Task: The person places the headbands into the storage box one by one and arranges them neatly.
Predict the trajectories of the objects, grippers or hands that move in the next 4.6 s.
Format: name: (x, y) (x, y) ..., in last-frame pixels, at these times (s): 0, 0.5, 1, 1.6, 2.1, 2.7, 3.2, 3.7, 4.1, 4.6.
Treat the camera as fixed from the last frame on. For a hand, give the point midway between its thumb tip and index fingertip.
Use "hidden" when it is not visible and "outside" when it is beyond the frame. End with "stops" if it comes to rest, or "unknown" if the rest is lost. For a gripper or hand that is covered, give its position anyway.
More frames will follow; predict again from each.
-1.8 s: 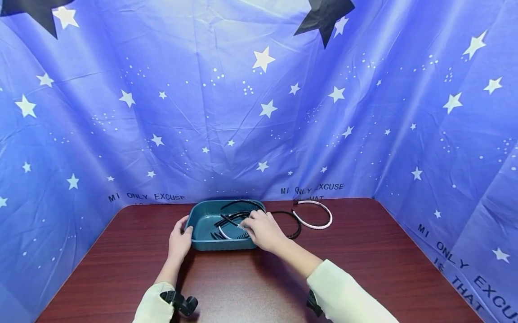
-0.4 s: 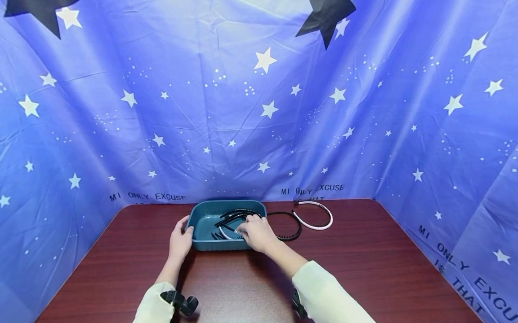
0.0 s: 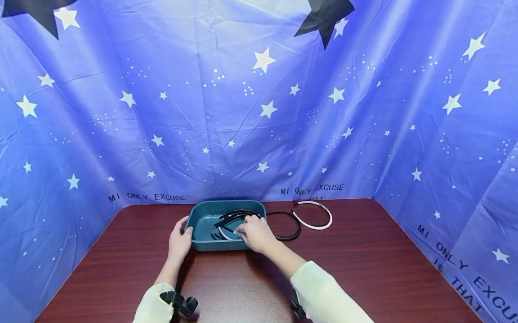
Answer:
right hand: (240, 235) (243, 232) (252, 224) (275, 221) (292, 221) (313, 223) (323, 228) (322, 228) stops

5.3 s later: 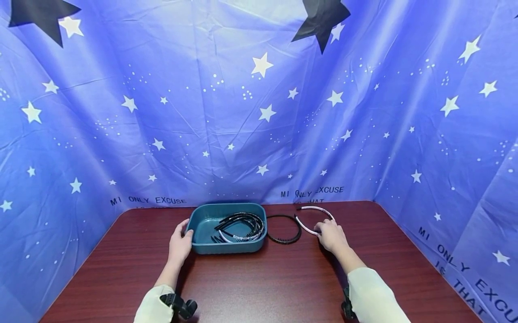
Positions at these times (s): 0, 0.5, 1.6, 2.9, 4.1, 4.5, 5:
white headband: (316, 221) (318, 220) (316, 218) (306, 215) (292, 213) (286, 213) (281, 213)
right hand: (321, 235) (325, 233) (324, 232) (317, 229) (302, 227) (296, 227) (290, 227)

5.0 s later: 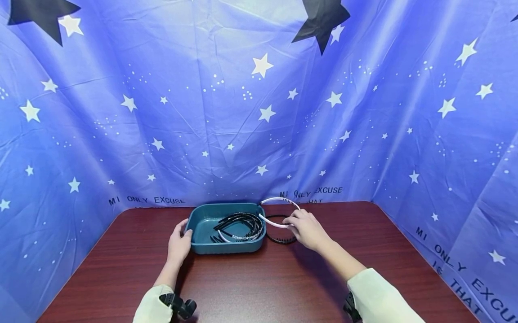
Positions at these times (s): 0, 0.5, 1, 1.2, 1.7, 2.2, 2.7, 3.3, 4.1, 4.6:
white headband: (280, 213) (274, 213) (266, 214) (263, 215) (251, 217) (241, 222) (241, 226) stops
right hand: (289, 227) (283, 228) (275, 229) (272, 230) (260, 231) (249, 235) (249, 238) (249, 239) (265, 230) (278, 232)

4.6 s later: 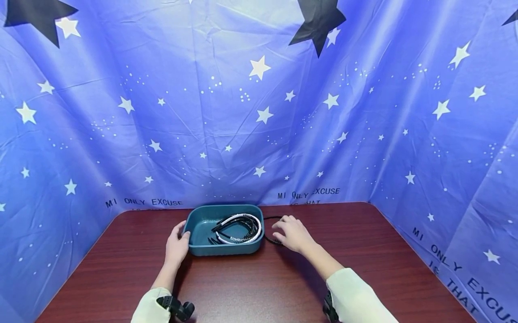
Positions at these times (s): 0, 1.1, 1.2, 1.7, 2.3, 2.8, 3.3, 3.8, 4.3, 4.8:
black toothed headband: (280, 231) (280, 231) (280, 231) (281, 230) (283, 229) (285, 228) (288, 226) (290, 223) (288, 221) (286, 220)
right hand: (276, 233) (287, 243) (287, 243) (287, 245) (293, 243) (299, 241) (303, 239) (305, 237) (303, 234) (301, 233)

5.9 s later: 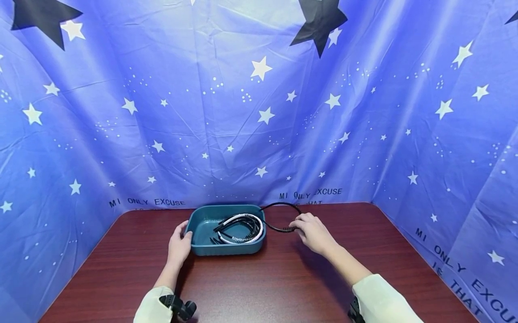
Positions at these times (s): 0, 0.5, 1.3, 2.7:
black toothed headband: (282, 217) (273, 218) (261, 220) (243, 224)
right hand: (297, 231) (289, 231) (277, 232) (260, 234)

